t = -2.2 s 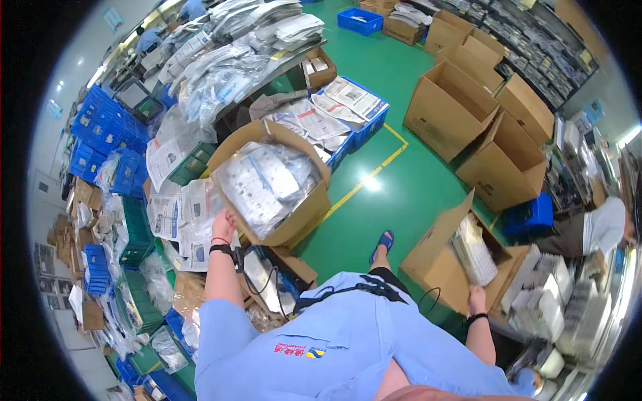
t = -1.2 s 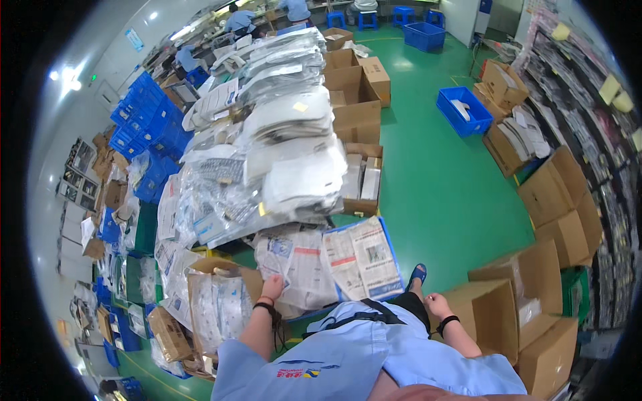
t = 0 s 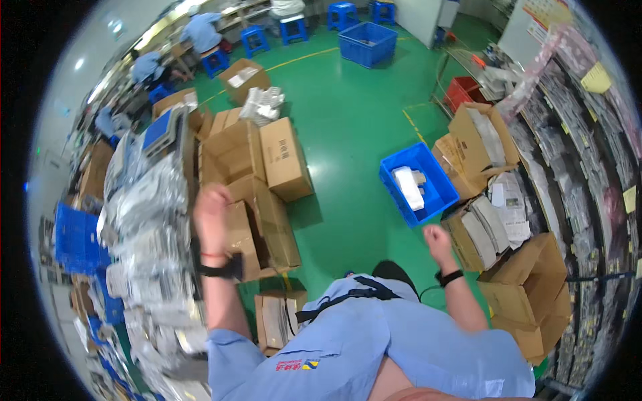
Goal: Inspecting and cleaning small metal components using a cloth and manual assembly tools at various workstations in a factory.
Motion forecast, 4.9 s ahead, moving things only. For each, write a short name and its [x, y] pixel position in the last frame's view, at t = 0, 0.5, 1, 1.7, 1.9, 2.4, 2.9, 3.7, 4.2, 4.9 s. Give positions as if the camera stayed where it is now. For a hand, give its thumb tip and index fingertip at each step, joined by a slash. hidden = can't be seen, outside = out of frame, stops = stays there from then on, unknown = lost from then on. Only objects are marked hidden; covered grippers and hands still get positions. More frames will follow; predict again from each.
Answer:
white pen-shaped craft knife: hidden outside outside hidden hidden hidden [209, 31] [155, 47] [143, 56] [143, 57]
right hand: [426, 231]/[425, 233] outside outside [309, 23]/[311, 24] [313, 35]/[316, 37] [267, 28]/[269, 30] [203, 34]/[203, 36] [154, 44]/[153, 46] [151, 44]/[151, 46] [160, 42]/[162, 42]

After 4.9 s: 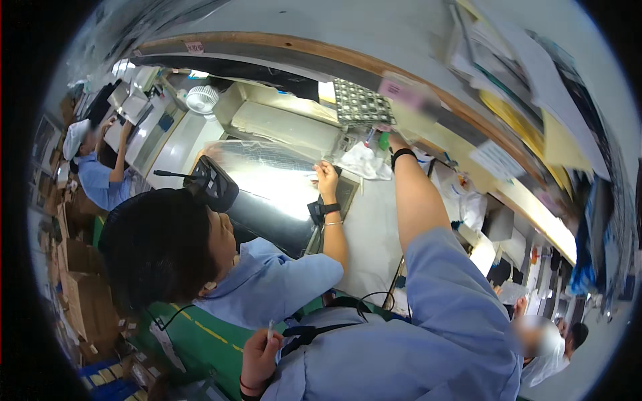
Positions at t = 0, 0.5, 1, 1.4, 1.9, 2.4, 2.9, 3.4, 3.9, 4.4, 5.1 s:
white pen-shaped craft knife: [270, 334] [271, 319] [274, 319] [277, 321] [277, 325] [257, 331] [277, 358] [268, 389] [281, 371] [290, 350] [280, 360]
orange plastic blade case: hidden hidden hidden hidden hidden [401, 164] [298, 372] [293, 391] [297, 381] [302, 360] [303, 362]
small orange case cap: hidden hidden hidden hidden hidden [423, 164] [307, 351] [303, 377] [311, 342] [314, 322] [323, 337]
left hand: [274, 338]/[279, 341] [275, 325]/[280, 328] [278, 325]/[284, 328] [281, 328]/[286, 332] [280, 329]/[286, 333] [264, 336]/[269, 336] [299, 376]/[289, 370] outside/[279, 398] [297, 384]/[287, 383] [305, 371]/[296, 369] [300, 373]/[287, 369]
right hand: [382, 127]/[384, 126] [371, 117]/[373, 115] [370, 122]/[372, 120] [370, 121]/[372, 118] [391, 126]/[394, 123] [424, 163]/[425, 158] [305, 351]/[300, 345] [296, 377]/[289, 379] [320, 329]/[301, 344] [321, 315]/[308, 332] [329, 327]/[310, 326]

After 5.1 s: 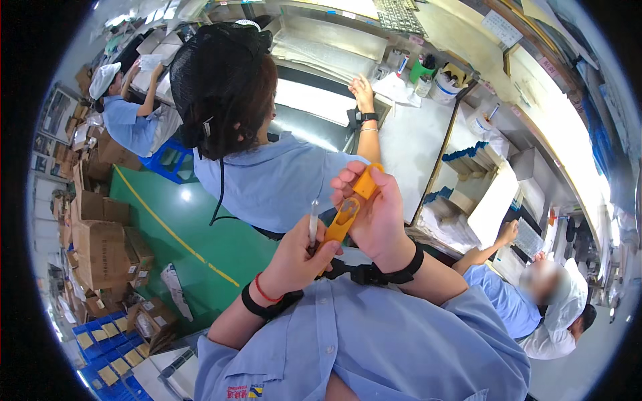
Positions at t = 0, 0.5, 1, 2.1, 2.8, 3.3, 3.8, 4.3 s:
white pen-shaped craft knife: [313, 225] [306, 227] hidden [314, 234] [311, 239] [311, 239] [307, 233] [299, 229]
orange plastic blade case: [339, 227] [333, 224] [332, 225] [345, 229] [343, 235] [338, 230] [336, 227] [324, 230]
small orange case cap: [367, 181] [381, 201] [379, 200] [368, 196] [371, 197] [358, 194] [359, 187] [337, 196]
right hand: [374, 168]/[356, 165] [365, 205]/[364, 205] [345, 203]/[350, 199] [380, 160]/[363, 169] [368, 182]/[354, 191] [354, 180]/[343, 190] [358, 168]/[343, 180] [332, 183]/[322, 193]

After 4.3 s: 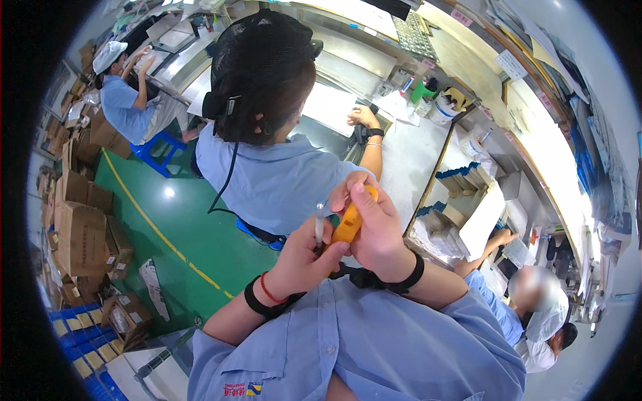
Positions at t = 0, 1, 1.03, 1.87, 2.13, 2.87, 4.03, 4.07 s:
white pen-shaped craft knife: [319, 226] [337, 205] [339, 200] [317, 183] [313, 180] [318, 183] [410, 371] [413, 377]
orange plastic blade case: [348, 227] [355, 218] [358, 215] hidden hidden hidden hidden hidden
left hand: [344, 247]/[326, 244] [350, 223]/[343, 222] [353, 218]/[347, 219] [323, 185]/[330, 195] [320, 181]/[328, 192] [318, 183]/[328, 195] [406, 381]/[405, 378] [410, 386]/[408, 384]
right hand: [366, 182]/[352, 191] [371, 180]/[372, 180] [373, 177]/[373, 177] [441, 92]/[446, 90] [443, 91]/[447, 89] [434, 103]/[431, 102] [416, 382]/[414, 380] [418, 387]/[417, 386]

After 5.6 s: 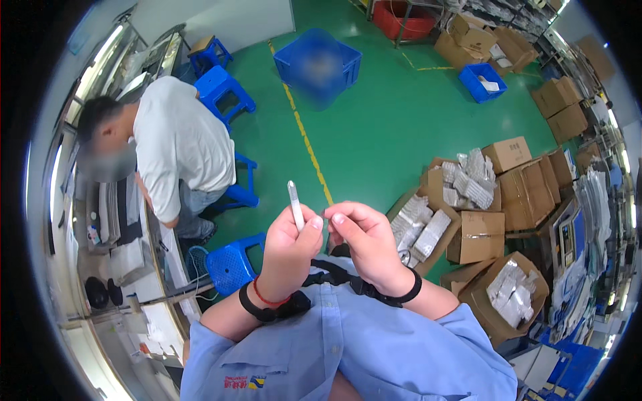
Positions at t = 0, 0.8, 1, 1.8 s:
white pen-shaped craft knife: [297, 209] [402, 19] [444, 25] [497, 46]
left hand: [316, 218]/[316, 225] [407, 25]/[402, 26] [442, 26]/[438, 30] [500, 46]/[495, 48]
right hand: [336, 218]/[323, 215] [413, 20]/[409, 21] [445, 28]/[441, 28] [507, 55]/[504, 55]

